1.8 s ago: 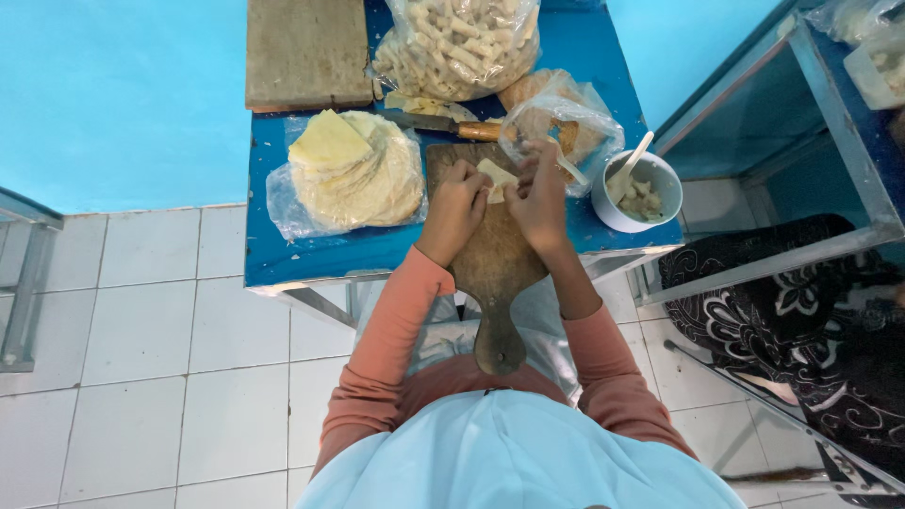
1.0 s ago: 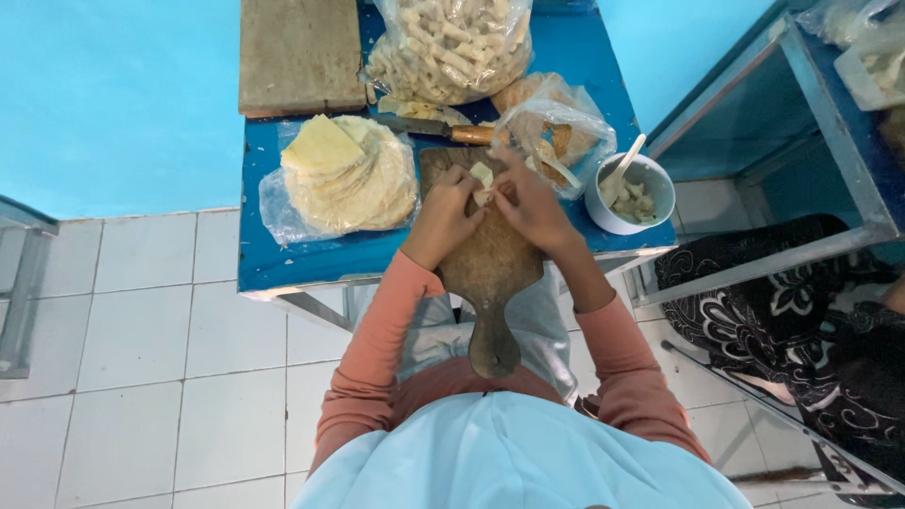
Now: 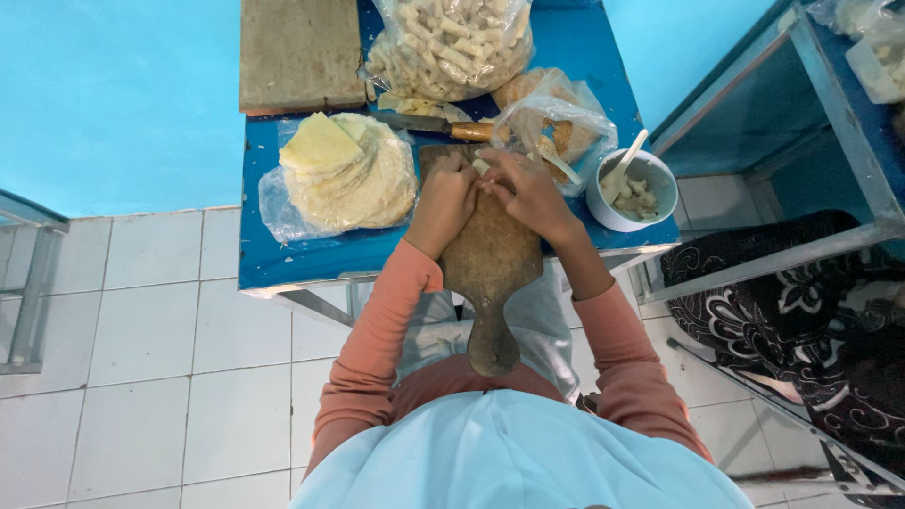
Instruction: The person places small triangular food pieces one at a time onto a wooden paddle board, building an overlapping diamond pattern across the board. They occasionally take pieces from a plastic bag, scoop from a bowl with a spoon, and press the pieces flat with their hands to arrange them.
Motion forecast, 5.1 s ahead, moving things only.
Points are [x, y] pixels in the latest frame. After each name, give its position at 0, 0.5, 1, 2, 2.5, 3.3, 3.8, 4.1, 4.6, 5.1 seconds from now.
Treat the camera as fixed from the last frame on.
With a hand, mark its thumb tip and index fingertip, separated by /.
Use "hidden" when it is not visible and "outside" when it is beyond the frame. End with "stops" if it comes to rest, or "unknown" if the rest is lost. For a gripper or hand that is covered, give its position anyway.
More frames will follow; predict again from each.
small stack of triangular wrappers: [320, 144] [320, 144] [320, 144] [320, 144] [330, 143] [452, 207] [446, 220] [437, 222] [461, 223] [472, 237]
triangular pastry wrapper: hidden hidden hidden hidden hidden hidden [516, 171] [482, 173] stops
left hand: [478, 184]/[476, 181] [472, 176]/[473, 173] [467, 174]/[469, 163] [378, 211]/[374, 191] [359, 212]/[353, 198] [471, 225]/[456, 211] [441, 225]/[443, 209] [435, 226]/[435, 210] [465, 238]/[462, 228] [475, 245]/[473, 245]

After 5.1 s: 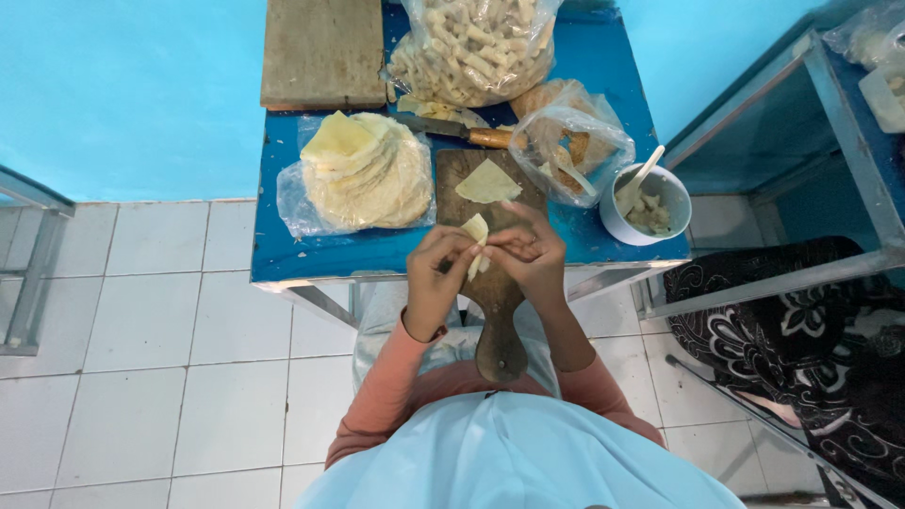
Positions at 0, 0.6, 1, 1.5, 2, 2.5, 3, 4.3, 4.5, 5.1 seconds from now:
small stack of triangular wrappers: [475, 240] [479, 247] [478, 246] [446, 234] [431, 233] [469, 241] [481, 251] [440, 243] stops
triangular pastry wrapper: hidden hidden hidden [530, 218] [492, 198] [497, 195] [497, 195] [497, 195] [497, 195] hidden
left hand: [476, 249]/[474, 248] [484, 262]/[476, 246] [476, 262]/[471, 250] [435, 242]/[437, 229] [425, 240]/[424, 231] [461, 245]/[464, 238] [477, 255]/[479, 252] [423, 243]/[430, 238] stops
right hand: [488, 250]/[507, 205] [497, 257]/[516, 215] [486, 267]/[506, 215] [547, 218]/[557, 185] [506, 206]/[501, 171] [474, 264]/[494, 219] [489, 266]/[519, 226] [506, 226]/[499, 204] [508, 226]/[504, 207] [482, 212]/[467, 184]

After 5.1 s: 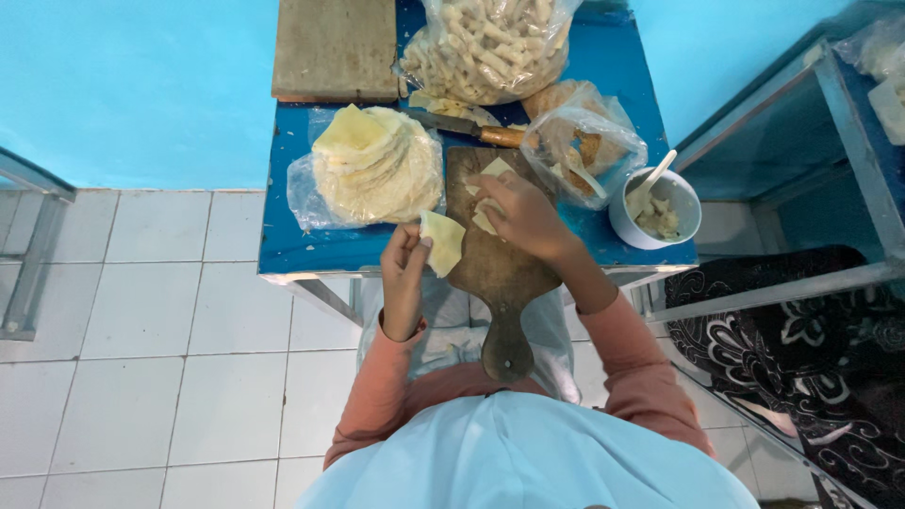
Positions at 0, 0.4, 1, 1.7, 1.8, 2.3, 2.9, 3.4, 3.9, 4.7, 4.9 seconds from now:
small stack of triangular wrappers: [443, 240] [438, 240] [445, 242] [476, 253] [479, 255] [475, 253] [430, 238] [429, 240] [476, 251] [488, 261] [488, 258]
triangular pastry wrapper: hidden hidden hidden hidden hidden hidden [547, 204] [490, 220] stops
left hand: [427, 240]/[431, 237] [424, 240]/[428, 235] [431, 243]/[435, 239] [465, 254]/[470, 248] [468, 253]/[471, 247] [465, 254]/[463, 244] [420, 236]/[424, 232] [421, 236]/[423, 229] [467, 260]/[468, 252] [488, 275]/[479, 263] [489, 280]/[478, 265]
right hand: [484, 210]/[470, 181] [480, 201]/[459, 176] [510, 201]/[504, 168] [489, 260]/[509, 221] [494, 256]/[513, 220] [505, 245]/[515, 211] [548, 204]/[575, 170] [502, 230]/[500, 198] [476, 270]/[500, 224] [494, 267]/[508, 236] [499, 262]/[510, 235]

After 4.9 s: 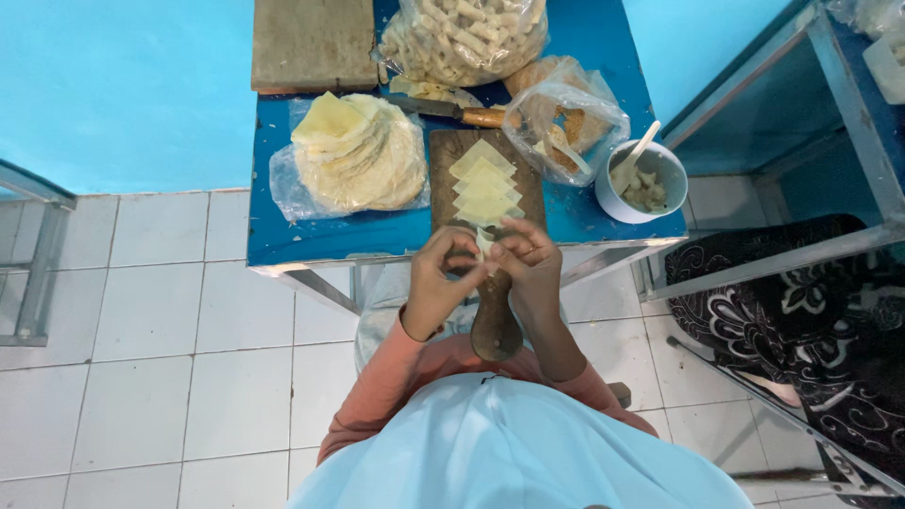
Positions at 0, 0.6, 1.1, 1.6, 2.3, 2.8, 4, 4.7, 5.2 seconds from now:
small stack of triangular wrappers: [484, 245] [425, 230] [428, 232] [489, 256] [491, 233] stops
triangular pastry wrapper: hidden [515, 190] [484, 221] stops
small stack of triangular wrappers: hidden hidden hidden [326, 115] [326, 115] [326, 115] [326, 115] [334, 113] [342, 134]
left hand: [486, 267]/[474, 253] [413, 229]/[411, 225] [416, 232]/[414, 233] [483, 259]/[463, 226] [476, 240]/[474, 215] [472, 243]/[480, 209] [368, 155]/[364, 137] [339, 123]/[337, 118] [314, 131]/[317, 131]
right hand: [496, 249]/[505, 221] [525, 206]/[526, 198] [488, 240]/[490, 219] [505, 258]/[522, 214] [508, 231]/[523, 190] [511, 234]/[521, 196] [527, 239]/[541, 213] [521, 241]/[532, 217] [517, 246]/[529, 224]

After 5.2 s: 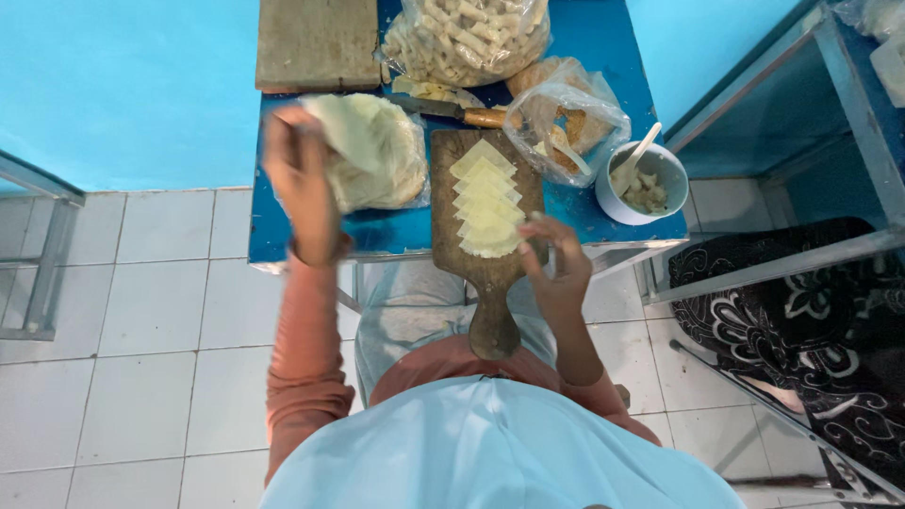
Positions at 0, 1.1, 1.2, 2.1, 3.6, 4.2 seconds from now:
small stack of triangular wrappers: [346, 133] [495, 252] [497, 256] [533, 237] [493, 250] [491, 250]
left hand: [319, 130]/[322, 131] [490, 256]/[486, 247] [483, 251]/[483, 245] [505, 249]/[504, 234] [496, 286]/[492, 250] [467, 276]/[474, 261]
right hand: [520, 247]/[532, 224] [503, 261]/[528, 217] [509, 254]/[531, 212] [572, 234]/[594, 211] [510, 263]/[509, 236] [515, 250]/[513, 221]

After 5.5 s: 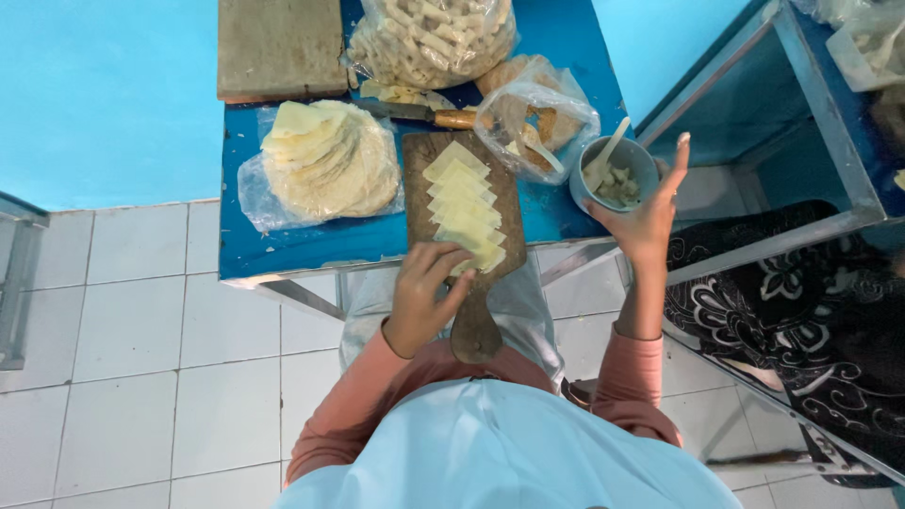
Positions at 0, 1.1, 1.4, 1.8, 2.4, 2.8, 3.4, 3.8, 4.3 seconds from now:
light blue bowl: [614, 177] [472, 243] [469, 245] [473, 248] [480, 252] [474, 251] [476, 257] stops
white plastic spoon: [605, 153] [458, 259] [455, 265] [460, 268] [468, 272] [461, 274] [468, 284] [473, 283] [477, 285]
left hand: [469, 274]/[467, 256] [473, 318]/[432, 236] [470, 323]/[427, 238] [476, 326]/[433, 238] [477, 330]/[439, 240] stops
right hand: [585, 206]/[690, 140] [480, 315]/[471, 250] [488, 315]/[474, 261] [483, 320]/[467, 274] [495, 323]/[483, 277] [495, 333]/[476, 280] [480, 334]/[471, 279] [482, 330]/[475, 270] [475, 354]/[468, 277]

